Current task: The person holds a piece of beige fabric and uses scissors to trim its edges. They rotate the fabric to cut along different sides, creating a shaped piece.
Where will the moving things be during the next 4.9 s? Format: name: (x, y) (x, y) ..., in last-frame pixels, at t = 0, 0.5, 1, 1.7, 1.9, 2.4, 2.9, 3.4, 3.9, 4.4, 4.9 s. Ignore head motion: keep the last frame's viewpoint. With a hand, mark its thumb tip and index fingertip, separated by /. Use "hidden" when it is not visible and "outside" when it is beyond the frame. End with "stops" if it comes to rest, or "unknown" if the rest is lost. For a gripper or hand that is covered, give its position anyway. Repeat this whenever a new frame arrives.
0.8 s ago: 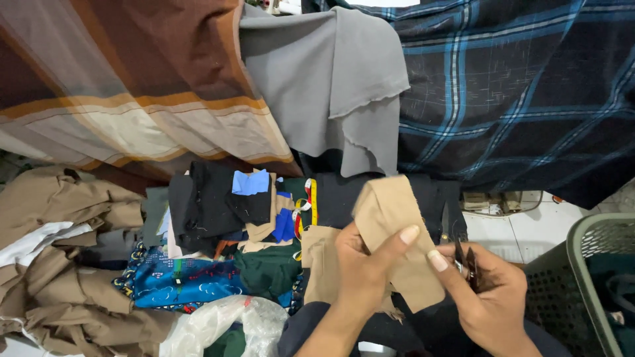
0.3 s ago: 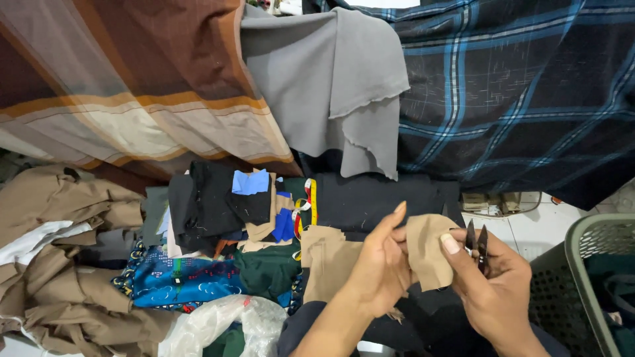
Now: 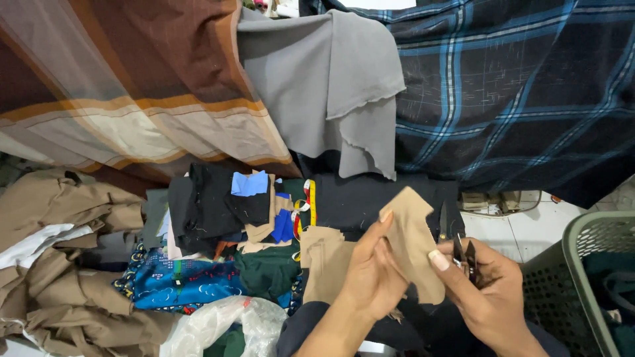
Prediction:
beige fabric piece: (413, 241) (400, 228) (402, 240) (388, 221) (397, 227) stops
left hand: (392, 214)/(418, 213) (410, 228)/(396, 195) (389, 214)/(402, 206) (422, 242)/(395, 213) (428, 243)/(402, 216) (429, 243)/(406, 219) (429, 245)/(405, 219) (430, 244)/(407, 219) (431, 245)/(408, 222) stops
right hand: (437, 256)/(431, 260) (436, 260)/(432, 264) (434, 260)/(431, 264) (485, 237)/(431, 227) (464, 240)/(430, 226) (462, 244)/(437, 268) (465, 243)/(469, 290) (464, 244)/(451, 283) (462, 243)/(458, 289) (468, 244)/(464, 289) (464, 242)/(463, 290)

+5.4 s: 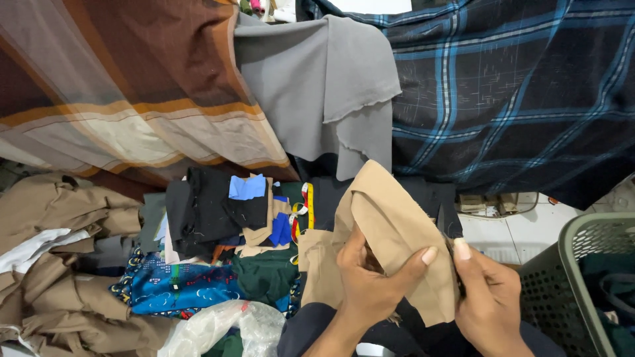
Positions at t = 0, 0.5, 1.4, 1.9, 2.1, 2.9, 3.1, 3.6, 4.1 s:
beige fabric piece: (397, 235) (407, 248) (399, 240) stops
small black thread snips: (455, 263) (461, 261) (450, 263) (447, 257) (447, 257) (445, 255) stops
left hand: (428, 251)/(404, 232) (411, 234)/(420, 227) (416, 237)/(401, 228) (427, 247)/(410, 244) (428, 246)/(404, 252) (427, 243)/(410, 244) (428, 243)/(412, 238) (427, 242)/(408, 247) (428, 244)/(412, 239)
right hand: (462, 246)/(473, 296) (436, 249)/(433, 242) (469, 241)/(428, 236) (456, 243)/(440, 279) (455, 244)/(435, 274) (452, 245)/(428, 260) (453, 245)/(433, 240) (450, 245)/(429, 246) (453, 242)/(438, 274)

